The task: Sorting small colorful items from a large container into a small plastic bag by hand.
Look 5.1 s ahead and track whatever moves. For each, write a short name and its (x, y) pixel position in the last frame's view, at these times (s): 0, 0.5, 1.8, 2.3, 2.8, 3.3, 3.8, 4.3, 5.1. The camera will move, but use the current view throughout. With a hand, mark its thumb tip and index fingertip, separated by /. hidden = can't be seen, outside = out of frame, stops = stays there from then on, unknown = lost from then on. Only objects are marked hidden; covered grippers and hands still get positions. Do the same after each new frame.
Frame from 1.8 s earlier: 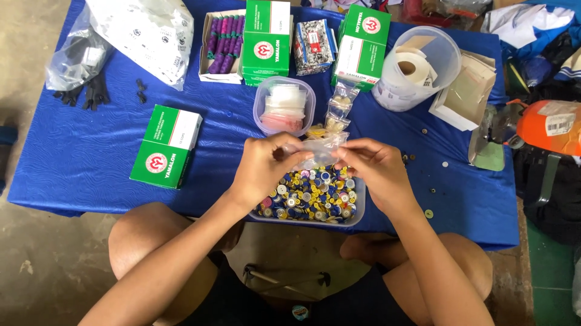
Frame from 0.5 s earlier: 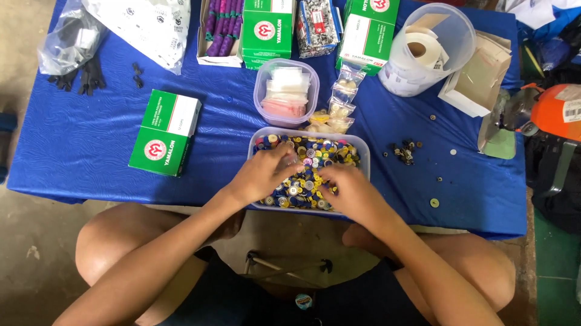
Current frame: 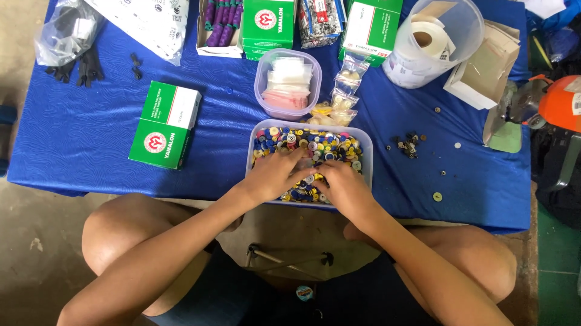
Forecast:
small clear plastic bag: (303, 165) (302, 153) (307, 159) (310, 155) (285, 131) (298, 145) (300, 155) (297, 151) (294, 147)
left hand: (314, 170)/(308, 161) (316, 156)/(311, 142) (320, 169)/(311, 151) (331, 166)/(320, 140) (282, 116)/(289, 112) (301, 126)/(308, 140) (317, 159)/(313, 150) (310, 158)/(315, 147) (309, 144)/(312, 143)
right hand: (316, 181)/(319, 172) (320, 161)/(318, 154) (328, 159)/(313, 148) (329, 152)/(317, 140) (319, 172)/(310, 169) (313, 191)/(313, 187) (311, 171)/(311, 164) (322, 164)/(319, 148) (324, 153)/(324, 140)

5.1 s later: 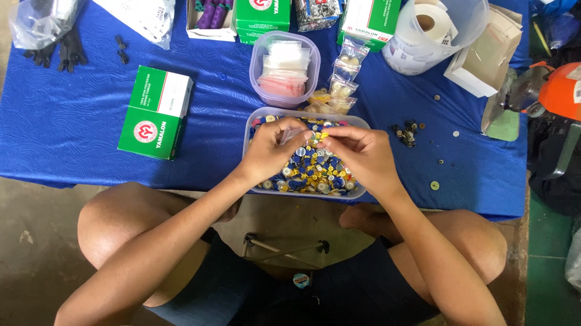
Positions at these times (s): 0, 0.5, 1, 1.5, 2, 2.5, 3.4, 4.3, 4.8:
small clear plastic bag: (292, 137) (300, 151) (295, 141) (293, 145) (292, 149) (291, 144) stops
left hand: (307, 133)/(310, 133) (322, 158)/(322, 140) (314, 138)/(318, 134) (279, 152)/(278, 151) (297, 147)/(298, 149) (299, 144)/(302, 140) (301, 144)/(307, 141) (305, 148)/(307, 140) (305, 143)/(309, 139)
right hand: (323, 142)/(323, 129) (317, 147)/(311, 135) (333, 137)/(318, 129) (334, 161)/(330, 157) (318, 165)/(315, 154) (317, 158)/(312, 146) (321, 154)/(315, 144) (315, 151)/(312, 144) (313, 153)/(314, 144)

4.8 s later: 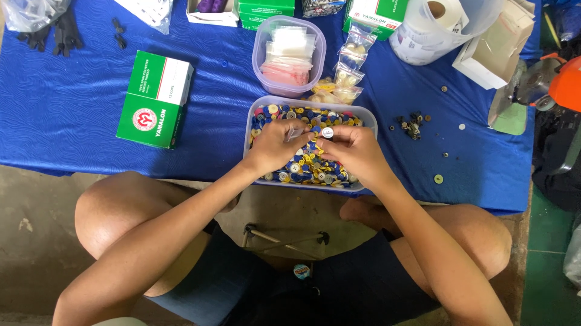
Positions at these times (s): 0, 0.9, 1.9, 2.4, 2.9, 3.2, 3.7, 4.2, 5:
left hand: (308, 134)/(312, 129) (311, 142)/(314, 132) (307, 139)/(315, 131) (305, 135)/(311, 126) (306, 133)/(312, 124) (308, 130)/(314, 122) (307, 139)/(314, 124) (304, 141)/(315, 120) (301, 142)/(307, 118)

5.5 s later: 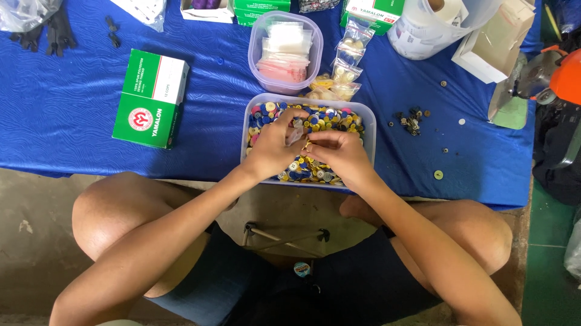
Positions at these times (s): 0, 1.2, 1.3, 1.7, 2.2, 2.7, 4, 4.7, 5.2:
small clear plastic bag: (294, 136) (288, 126) (295, 134) (307, 141) (307, 145) (306, 148) (307, 143) (302, 129) (299, 125)
small yellow buttons: (307, 145) (317, 129) (322, 124) (324, 126) (327, 124) (327, 125) (311, 137) hidden hidden
left hand: (301, 142)/(307, 115) (295, 128)/(301, 112) (300, 136)/(305, 119) (331, 148)/(318, 132) (326, 154)/(315, 136) (325, 157)/(319, 123) (321, 155)/(317, 112) (323, 137)/(314, 102) (315, 131)/(303, 100)
right hand: (306, 150)/(307, 136) (326, 129)/(320, 120) (330, 122)/(324, 116) (334, 123)/(329, 116) (336, 121)/(331, 115) (336, 122)/(331, 116) (322, 137)/(309, 127) (332, 121)/(320, 116) (324, 152)/(317, 146)

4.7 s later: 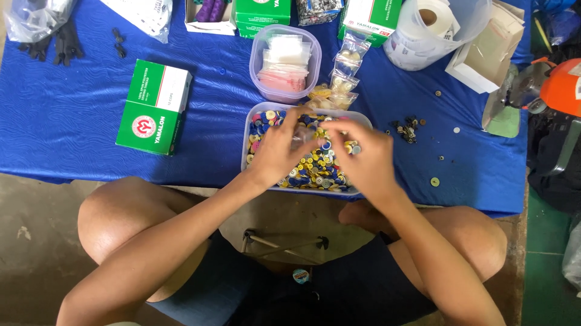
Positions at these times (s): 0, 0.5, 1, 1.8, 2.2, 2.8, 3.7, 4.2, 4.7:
small clear plastic bag: (302, 136) (299, 132) (294, 153) (294, 145) (295, 142) (293, 138) (294, 139) stops
small black button: hidden hidden (303, 154) (306, 145) (308, 142) (309, 138) hidden hidden hidden
left hand: (322, 143)/(314, 110) (315, 138)/(303, 108) (301, 158)/(301, 150) (305, 151)/(306, 140) (305, 149)/(308, 138) (308, 143)/(308, 135) (307, 140)/(311, 130) (310, 141)/(314, 133) (311, 143)/(316, 133)
right hand: (331, 129)/(320, 124) (323, 159)/(317, 153) (307, 159)/(311, 151) (308, 154)/(308, 145) (315, 152)/(309, 141) (314, 143)/(309, 135) (320, 145)/(312, 130) (316, 147)/(314, 134) (319, 140)/(316, 132)

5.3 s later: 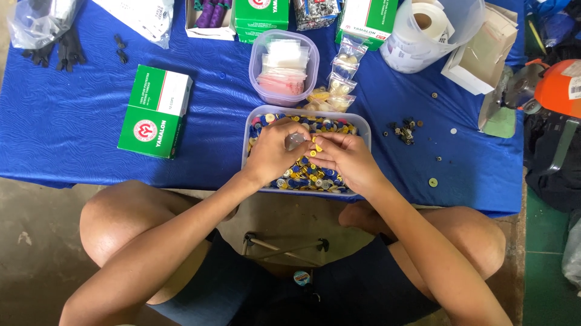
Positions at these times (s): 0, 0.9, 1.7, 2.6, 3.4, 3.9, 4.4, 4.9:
small clear plastic bag: (294, 141) (300, 140) (302, 147) (297, 144) (292, 131) (304, 141) stops
small yellow buttons: (316, 149) (327, 129) (321, 135) (316, 142) (321, 139) (326, 133) (324, 135) (321, 141)
left hand: (309, 142)/(311, 138) (314, 146)/(315, 124) (313, 147)/(314, 144) (308, 141)/(314, 136) (305, 131)/(307, 126) (321, 152)/(311, 129) (324, 157)/(322, 120) (318, 155)/(318, 120)
right hand: (315, 140)/(309, 135) (327, 133)/(319, 119) (320, 140)/(314, 129) (317, 141)/(310, 132) (320, 135)/(314, 131) (329, 133)/(321, 126) (321, 135)/(314, 126) (318, 142)/(321, 136)

